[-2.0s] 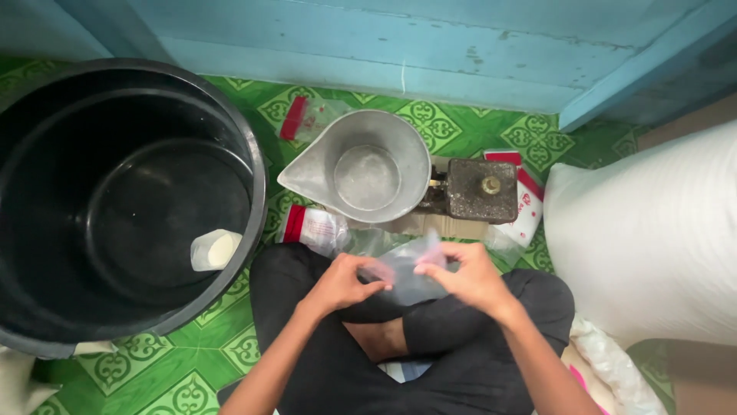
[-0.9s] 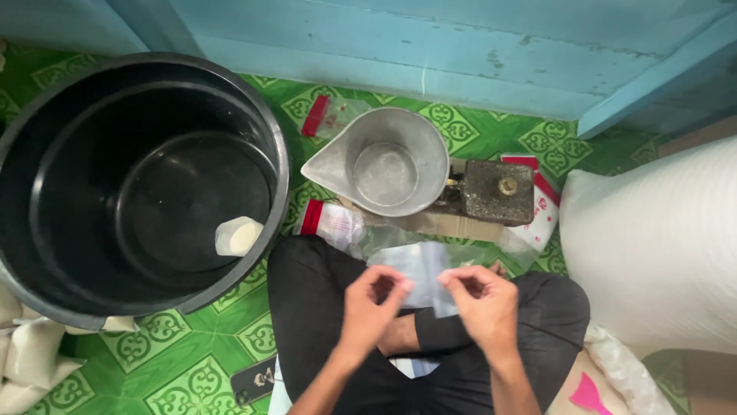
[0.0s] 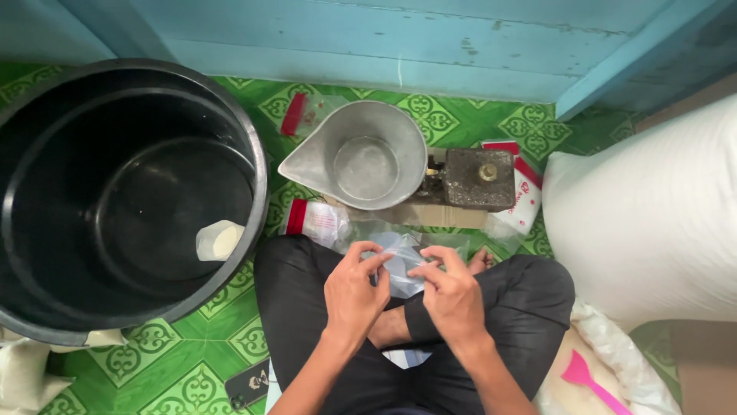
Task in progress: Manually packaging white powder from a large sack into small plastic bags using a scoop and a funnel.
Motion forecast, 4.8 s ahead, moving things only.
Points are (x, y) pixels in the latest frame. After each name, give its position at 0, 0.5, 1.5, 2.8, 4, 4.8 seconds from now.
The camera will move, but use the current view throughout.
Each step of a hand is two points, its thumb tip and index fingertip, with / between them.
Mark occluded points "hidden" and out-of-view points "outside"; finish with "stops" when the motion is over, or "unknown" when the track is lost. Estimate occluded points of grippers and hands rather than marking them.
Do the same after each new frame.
small clear plastic bag: (402, 265) (418, 256) (605, 330) (621, 346) (601, 336) (609, 361)
pink plastic scoop: (591, 383) (591, 383) hidden (640, 411) outside outside
left hand: (381, 270)/(390, 259) (403, 277)/(418, 258) (617, 375)/(643, 361) (610, 364)/(626, 355) (607, 377)/(625, 370) (611, 400)/(629, 384)
right hand: (428, 280)/(413, 275) (433, 256)/(429, 245) (651, 382)/(643, 370) outside outside outside

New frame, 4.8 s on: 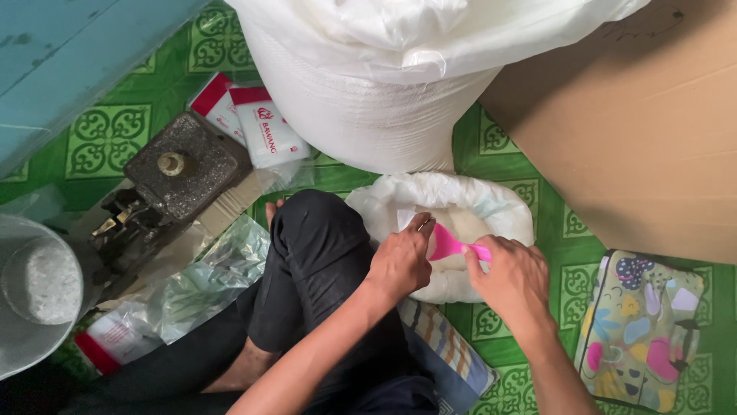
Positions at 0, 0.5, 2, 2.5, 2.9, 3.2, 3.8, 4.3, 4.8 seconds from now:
small clear plastic bag: (397, 225) (382, 227) (413, 236) (411, 238) (408, 236) (398, 230) (400, 231) (400, 233) (392, 233)
pink plastic scoop: (456, 246) (427, 246) (447, 229) (463, 237) (471, 238) (493, 241) (507, 243) (487, 242) (441, 245)
left hand: (417, 260)/(429, 225) (405, 268)/(414, 227) (406, 265)/(413, 219) (404, 270)/(410, 223) (402, 266)/(412, 217) (417, 265)/(428, 216) (430, 266)/(442, 219) (434, 268)/(448, 223) (424, 268)/(432, 220)
right hand: (469, 249)/(481, 254) (461, 264)/(459, 267) (459, 248)/(456, 246) (479, 255)/(475, 253) (489, 257)/(485, 257) (515, 258)/(511, 259) (541, 252)/(537, 244) (508, 246)/(517, 246) (461, 255)/(462, 260)

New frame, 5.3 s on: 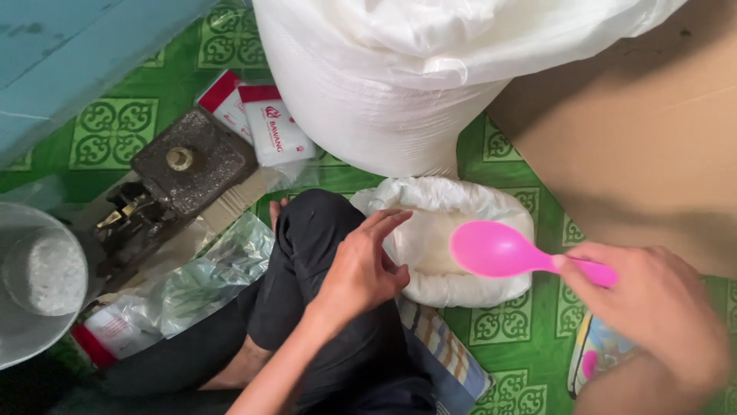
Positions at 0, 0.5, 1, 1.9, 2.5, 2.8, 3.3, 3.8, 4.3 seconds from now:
small clear plastic bag: (397, 240) (338, 254) (52, 359) outside outside outside outside outside outside
pink plastic scoop: (527, 256) (446, 242) (386, 256) stops
left hand: (398, 270)/(410, 216) (320, 296)/(333, 217) (44, 408)/(19, 310) outside outside outside outside outside outside
right hand: (563, 271)/(571, 264) (470, 261)/(471, 256) (231, 259)/(220, 241) outside outside outside outside outside outside

